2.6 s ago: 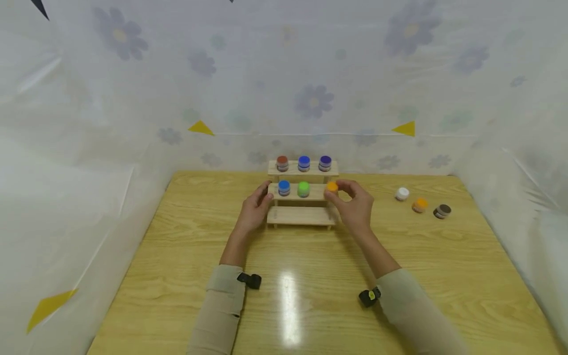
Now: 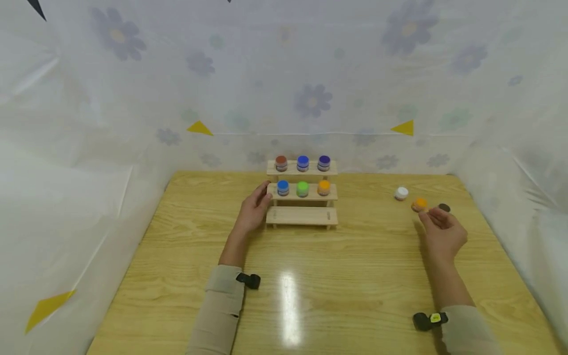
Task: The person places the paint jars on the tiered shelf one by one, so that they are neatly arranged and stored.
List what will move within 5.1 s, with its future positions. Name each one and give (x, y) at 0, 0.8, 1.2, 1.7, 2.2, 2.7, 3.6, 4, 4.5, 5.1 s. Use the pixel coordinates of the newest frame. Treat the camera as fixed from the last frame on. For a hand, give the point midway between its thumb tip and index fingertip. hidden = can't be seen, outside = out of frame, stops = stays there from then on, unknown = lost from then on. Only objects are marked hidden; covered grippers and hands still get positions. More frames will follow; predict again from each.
black-lidded paint jar: (443, 209) (442, 211) (443, 210) (435, 213) (409, 213) (368, 211) (302, 212) (290, 210) (282, 211) (282, 212)
right hand: (428, 210) (449, 207) (448, 205) (442, 209) (413, 211) (373, 210) (304, 211) (290, 208) (284, 209) (306, 210)

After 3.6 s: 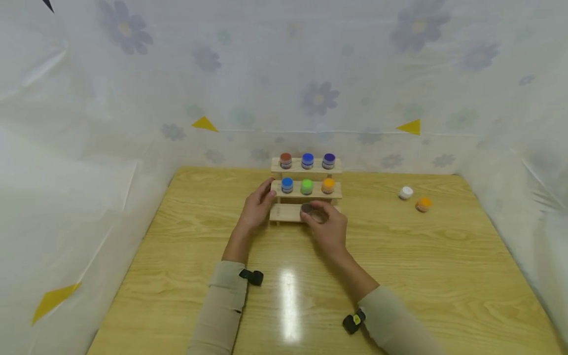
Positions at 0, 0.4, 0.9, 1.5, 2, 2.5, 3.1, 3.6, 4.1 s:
black-lidded paint jar: (306, 210) (293, 208) (286, 209) stops
right hand: (308, 209) (294, 206) (288, 206) (310, 208) (348, 210) (393, 207) (432, 206) (429, 202) (422, 204)

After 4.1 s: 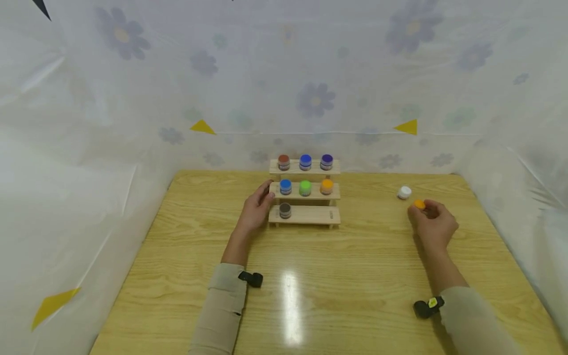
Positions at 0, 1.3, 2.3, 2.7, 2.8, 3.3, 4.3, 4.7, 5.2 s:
orange-lidded paint jar: (419, 206) (343, 211) (306, 211) stops
right hand: (420, 203) (344, 209) (307, 210) (325, 210) (331, 210) (367, 206) (410, 195) (408, 190) (408, 189)

